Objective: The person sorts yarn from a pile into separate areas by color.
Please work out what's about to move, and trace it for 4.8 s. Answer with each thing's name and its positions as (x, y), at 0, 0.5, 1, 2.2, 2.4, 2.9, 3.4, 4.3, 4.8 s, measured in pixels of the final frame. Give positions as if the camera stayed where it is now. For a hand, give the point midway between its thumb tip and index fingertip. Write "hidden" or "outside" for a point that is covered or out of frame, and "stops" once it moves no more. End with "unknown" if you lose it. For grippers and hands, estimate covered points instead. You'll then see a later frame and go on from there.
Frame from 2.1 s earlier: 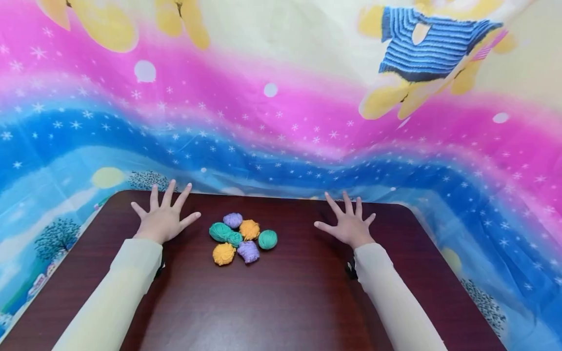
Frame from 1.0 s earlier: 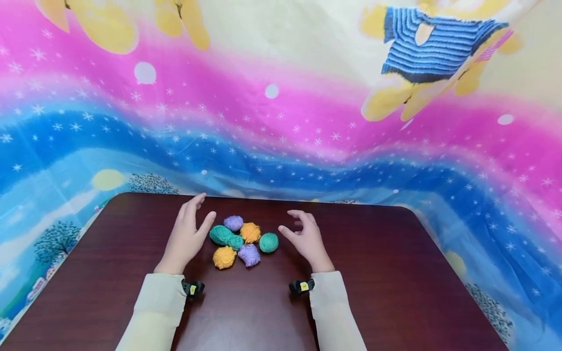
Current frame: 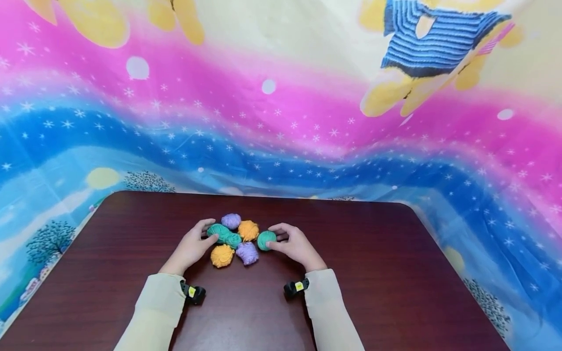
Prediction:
oblong green yarn bundle: (225, 235) (224, 236) (224, 236) (229, 216) (242, 220) (262, 218) (278, 211) (285, 216) (294, 217)
round green yarn ball: (267, 241) (267, 241) (267, 241) (275, 229) (281, 224) (297, 218) (312, 215) (307, 218) (308, 220)
left hand: (218, 227) (219, 233) (219, 232) (221, 218) (235, 223) (255, 219) (274, 214) (284, 221) (293, 222)
right hand: (270, 238) (270, 240) (270, 241) (278, 227) (284, 223) (302, 217) (316, 213) (313, 216) (314, 218)

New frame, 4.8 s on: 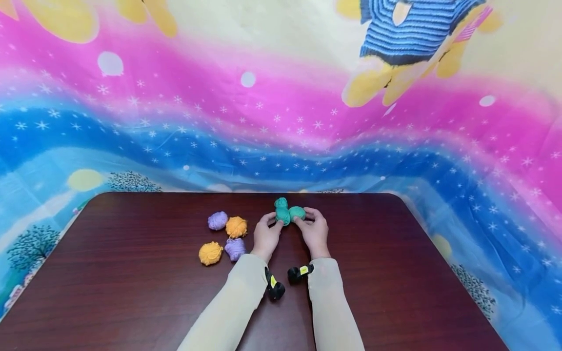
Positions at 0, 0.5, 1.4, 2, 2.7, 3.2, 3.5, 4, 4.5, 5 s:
orange yarn ball: (211, 253) (211, 253) (211, 253) (211, 253) (211, 253) (207, 254) (205, 254) (206, 254) (205, 251) (204, 240)
left hand: (281, 217) (280, 214) (254, 210) (218, 214) (210, 239) (215, 250) (214, 253) (214, 257) (213, 253) (212, 242)
right hand: (303, 212) (308, 210) (287, 204) (265, 215) (250, 227) (242, 226) (237, 225) (235, 225) (237, 224) (241, 221)

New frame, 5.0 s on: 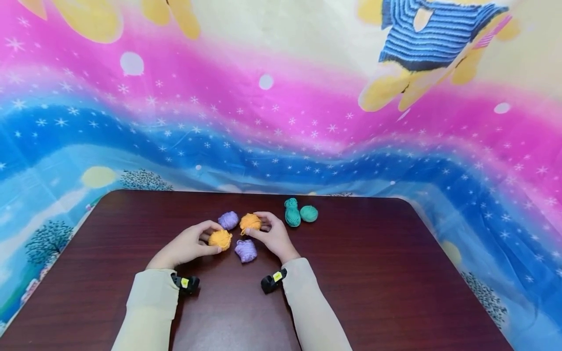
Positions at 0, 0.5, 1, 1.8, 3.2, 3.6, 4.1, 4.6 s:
orange yarn ball: (220, 240) (212, 222) (191, 211) (166, 221) (147, 234) stops
orange yarn ball: (250, 223) (254, 214) (238, 216) (202, 227) (168, 237) stops
left hand: (224, 242) (215, 221) (193, 209) (167, 217) (141, 228) (138, 224) (161, 211) (190, 210)
right hand: (252, 222) (256, 213) (240, 214) (203, 227) (170, 237) (173, 235) (185, 228) (214, 221)

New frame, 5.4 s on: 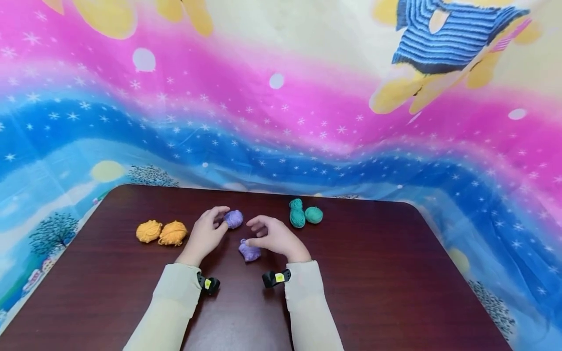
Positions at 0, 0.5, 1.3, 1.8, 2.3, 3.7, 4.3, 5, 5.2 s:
squarish purple yarn ball: (249, 251) (250, 249) (252, 249) (251, 249) (251, 248) (254, 230) (256, 222) (250, 224) (249, 225)
left hand: (229, 215) (236, 220) (236, 223) (237, 226) (237, 228) (224, 218) (225, 219) (227, 223) (228, 224)
right hand: (249, 234) (253, 247) (256, 250) (256, 250) (256, 250) (257, 233) (259, 224) (253, 226) (253, 227)

